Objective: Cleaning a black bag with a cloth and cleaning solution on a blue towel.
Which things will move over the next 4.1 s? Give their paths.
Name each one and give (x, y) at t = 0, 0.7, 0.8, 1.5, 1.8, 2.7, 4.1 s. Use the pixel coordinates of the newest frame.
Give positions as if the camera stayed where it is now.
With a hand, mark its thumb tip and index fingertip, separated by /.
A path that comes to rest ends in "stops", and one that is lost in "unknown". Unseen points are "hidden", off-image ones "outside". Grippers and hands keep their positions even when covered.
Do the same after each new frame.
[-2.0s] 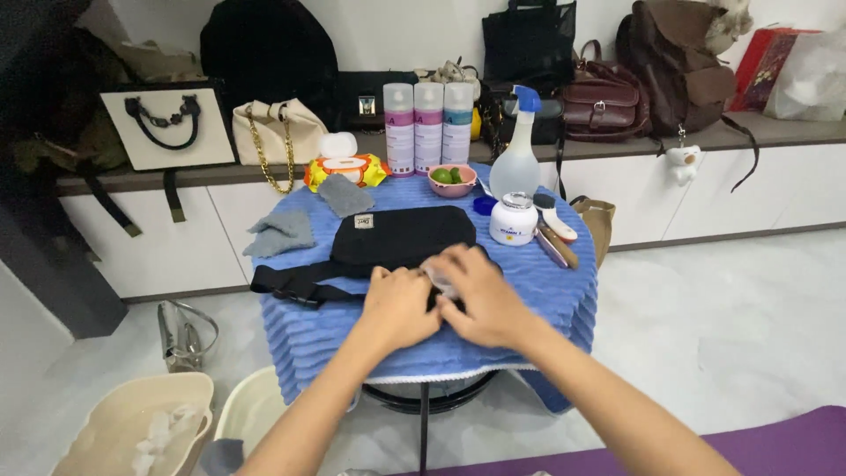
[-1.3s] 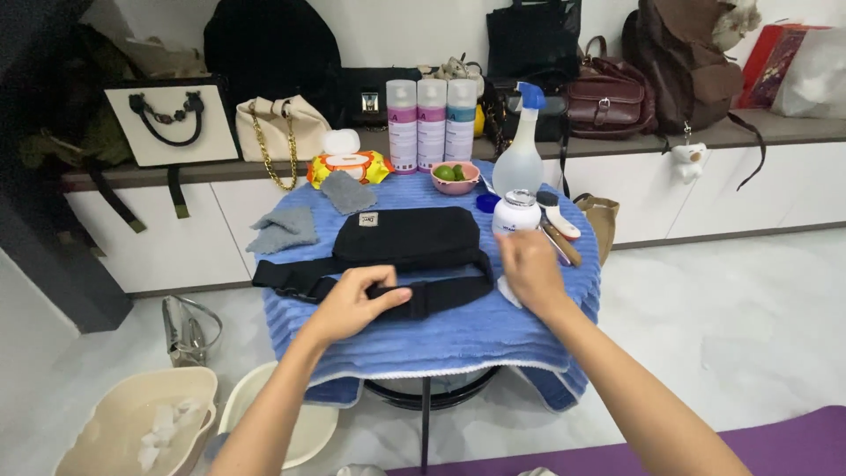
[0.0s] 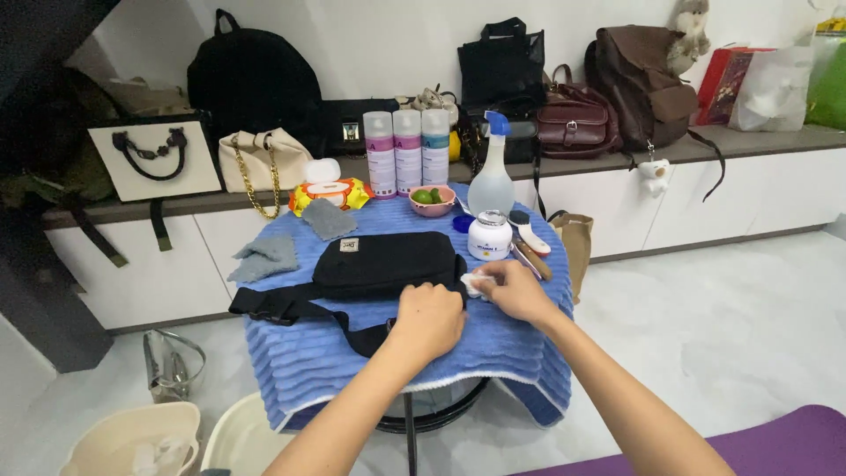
white cleaning wipe: (475, 283) (437, 300) (446, 301) (440, 279) (434, 280) (455, 262) (448, 250)
left hand: (458, 313)/(446, 315) (428, 310)/(434, 324) (416, 313)/(421, 326) (443, 305)/(438, 257) (442, 307)/(439, 265) (330, 237)/(346, 218) (401, 261)/(402, 277)
right hand: (474, 283)/(469, 275) (447, 303)/(436, 304) (455, 306)/(446, 304) (450, 276)/(444, 280) (444, 279)/(436, 286) (465, 243)/(453, 241) (408, 287)/(415, 255)

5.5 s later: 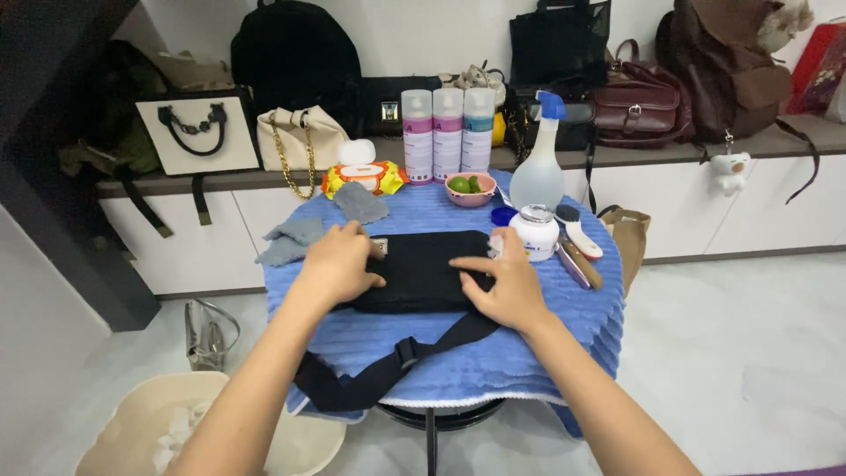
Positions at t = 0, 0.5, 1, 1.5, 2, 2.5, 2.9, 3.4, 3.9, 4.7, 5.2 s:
black waist bag: (423, 271) (423, 274) (423, 275) (429, 269) (426, 240) (444, 259) (448, 268) (446, 270) (446, 267) (449, 272) (454, 274)
white cleaning wipe: (496, 246) (490, 258) (492, 261) (514, 258) (445, 312) (468, 305) (476, 329) (474, 301) (482, 343) (440, 318) (430, 331)
left hand: (377, 283)/(377, 259) (377, 292)/(380, 288) (380, 295)/(380, 296) (409, 288)/(432, 247) (406, 228)/(415, 220) (424, 228)/(426, 228) (411, 224)/(424, 218) (421, 266)/(441, 259) (404, 287)/(411, 224) (408, 317)/(426, 265) (406, 313)/(435, 266)
right hand: (461, 278)/(456, 263) (459, 295)/(458, 281) (459, 301)/(461, 295) (466, 278)/(474, 249) (462, 309)/(425, 280) (481, 309)/(449, 282) (500, 332)/(457, 305) (490, 305)/(478, 286) (504, 345)/(468, 327) (436, 327)/(419, 294) (432, 330)/(410, 333)

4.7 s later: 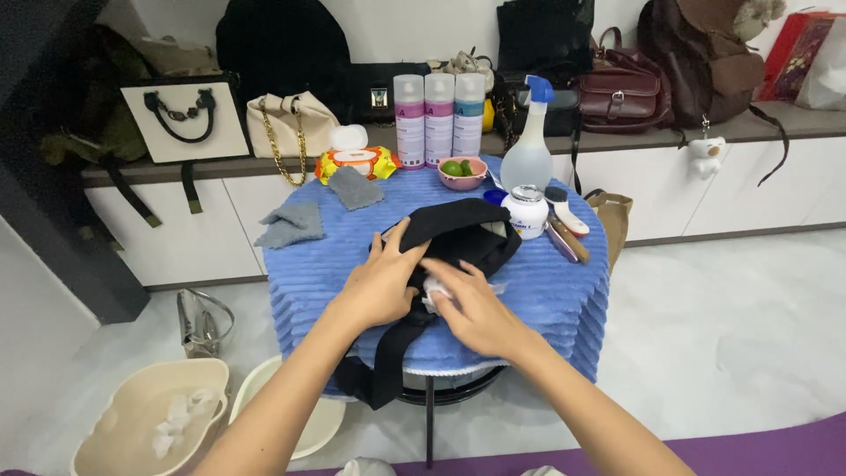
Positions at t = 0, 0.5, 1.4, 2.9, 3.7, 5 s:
white cleaning wipe: (439, 291) (429, 304) (492, 286) (507, 251) (423, 286) (403, 270)
left hand: (409, 289)/(424, 241) (407, 287)/(433, 242) (404, 282)/(433, 241) (403, 287)/(429, 259) (402, 284)/(436, 235) (378, 229)/(405, 213)
right hand: (436, 299)/(418, 269) (432, 302)/(410, 306) (507, 288)/(493, 283) (520, 255)/(502, 253) (439, 301)/(419, 293) (392, 268)/(383, 255)

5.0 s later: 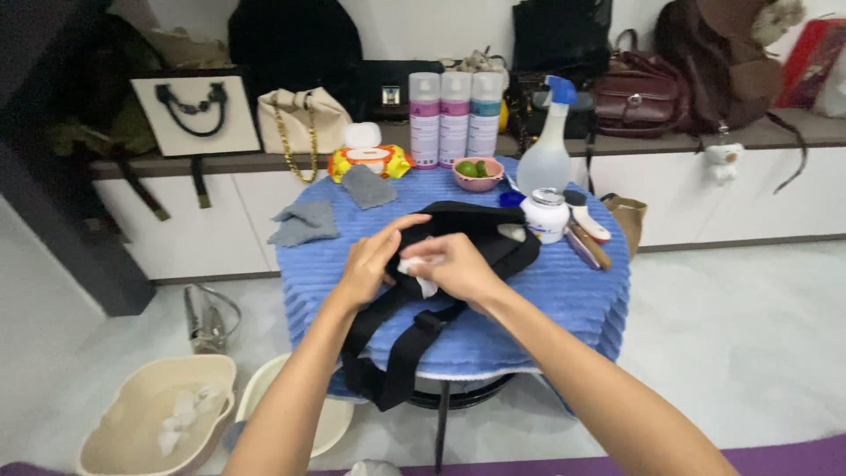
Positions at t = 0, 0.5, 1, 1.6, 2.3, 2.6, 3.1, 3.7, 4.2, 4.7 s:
black waist bag: (465, 247) (451, 247) (469, 246) (454, 264) (455, 256) (451, 259) (456, 243) (469, 251) stops
white cleaning wipe: (420, 272) (477, 272) (372, 240) (415, 249) (495, 227) (476, 236) (509, 198) (420, 288) (446, 279) (464, 259)
left hand: (398, 230)/(426, 214) (397, 239)/(419, 218) (396, 266)/(384, 203) (413, 265)/(418, 238) (413, 268)/(419, 241) (415, 265)/(420, 244) (405, 242)/(406, 234) (413, 256)/(411, 256) (435, 256)/(417, 263) (428, 248)/(423, 277)
right hand: (410, 270)/(399, 256) (465, 278)/(456, 259) (389, 261)/(366, 261) (426, 242)/(414, 239) (497, 222)/(494, 220) (483, 232)/(477, 229) (525, 193)/(520, 190) (418, 283)/(401, 291) (445, 287)/(446, 272) (473, 270)/(463, 265)

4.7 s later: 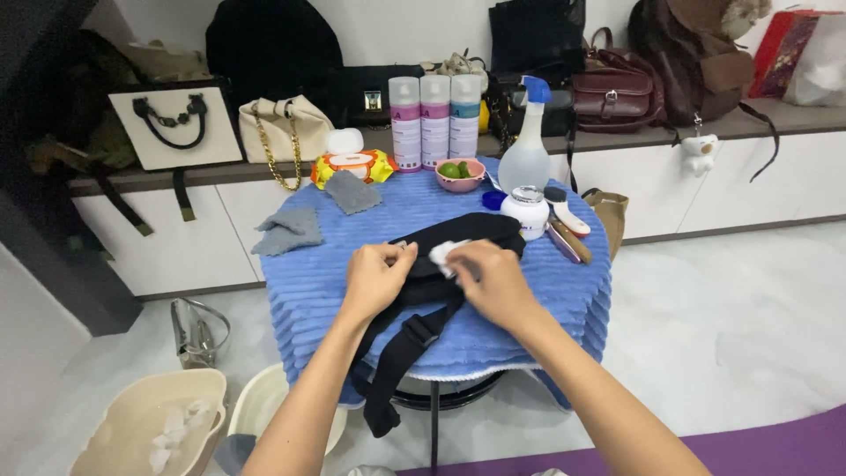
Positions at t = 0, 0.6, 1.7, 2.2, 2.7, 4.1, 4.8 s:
black waist bag: (449, 249) (449, 250) (443, 251) (449, 258) (461, 254) (438, 259) (461, 261)
white cleaning wipe: (447, 255) (430, 254) (432, 259) (480, 282) (509, 282) (500, 250) (432, 252)
left hand: (411, 247)/(408, 275) (411, 254)/(415, 263) (404, 252)/(408, 264) (398, 253)/(403, 258) (429, 309)/(438, 297) (392, 258)/(383, 282) (414, 247)/(439, 235)
right hand: (456, 266)/(445, 262) (433, 266)/(425, 266) (439, 270)/(430, 271) (486, 294)/(479, 295) (506, 294)/(496, 282) (492, 263)/(476, 251) (452, 278)/(417, 266)

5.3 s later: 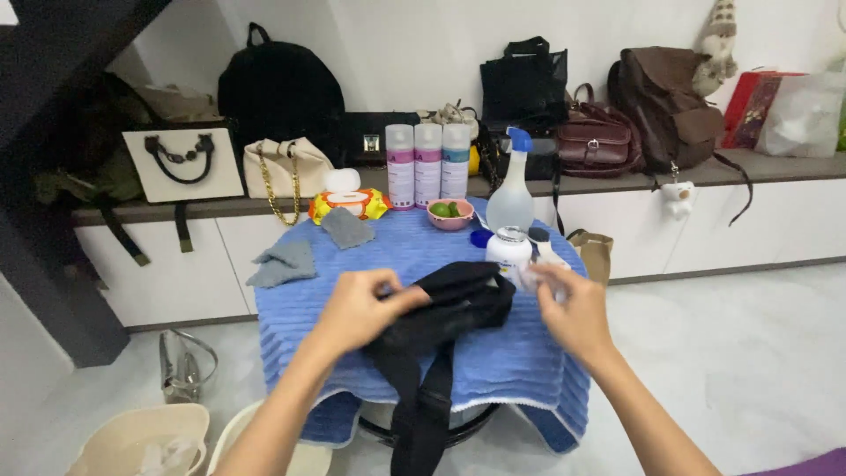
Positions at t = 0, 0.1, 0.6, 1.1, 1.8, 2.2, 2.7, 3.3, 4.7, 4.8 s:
black waist bag: (443, 307) (448, 312) (427, 306) (435, 307) (437, 302) (426, 301) (417, 300) (428, 301) (438, 289) (440, 289)
white cleaning wipe: (531, 275) (509, 252) (456, 316) (442, 312) (411, 322) (422, 314) (433, 305) (426, 305) (406, 322) (404, 323)
left hand: (424, 292)/(402, 302) (438, 314)/(413, 315) (398, 257)/(390, 282) (413, 272)/(407, 292) (421, 271)/(417, 291) (424, 280)/(417, 298) (398, 257)/(400, 270) (397, 253)/(396, 269) (404, 247)/(406, 269) (404, 249)/(403, 270)
right hand: (542, 286)/(529, 273) (528, 273)/(513, 254) (459, 353)/(454, 325) (455, 316)/(449, 300) (423, 334)/(418, 341) (439, 309)/(475, 319) (436, 301)/(461, 311) (432, 307)/(433, 302) (397, 323)/(397, 338) (395, 323)/(400, 339)

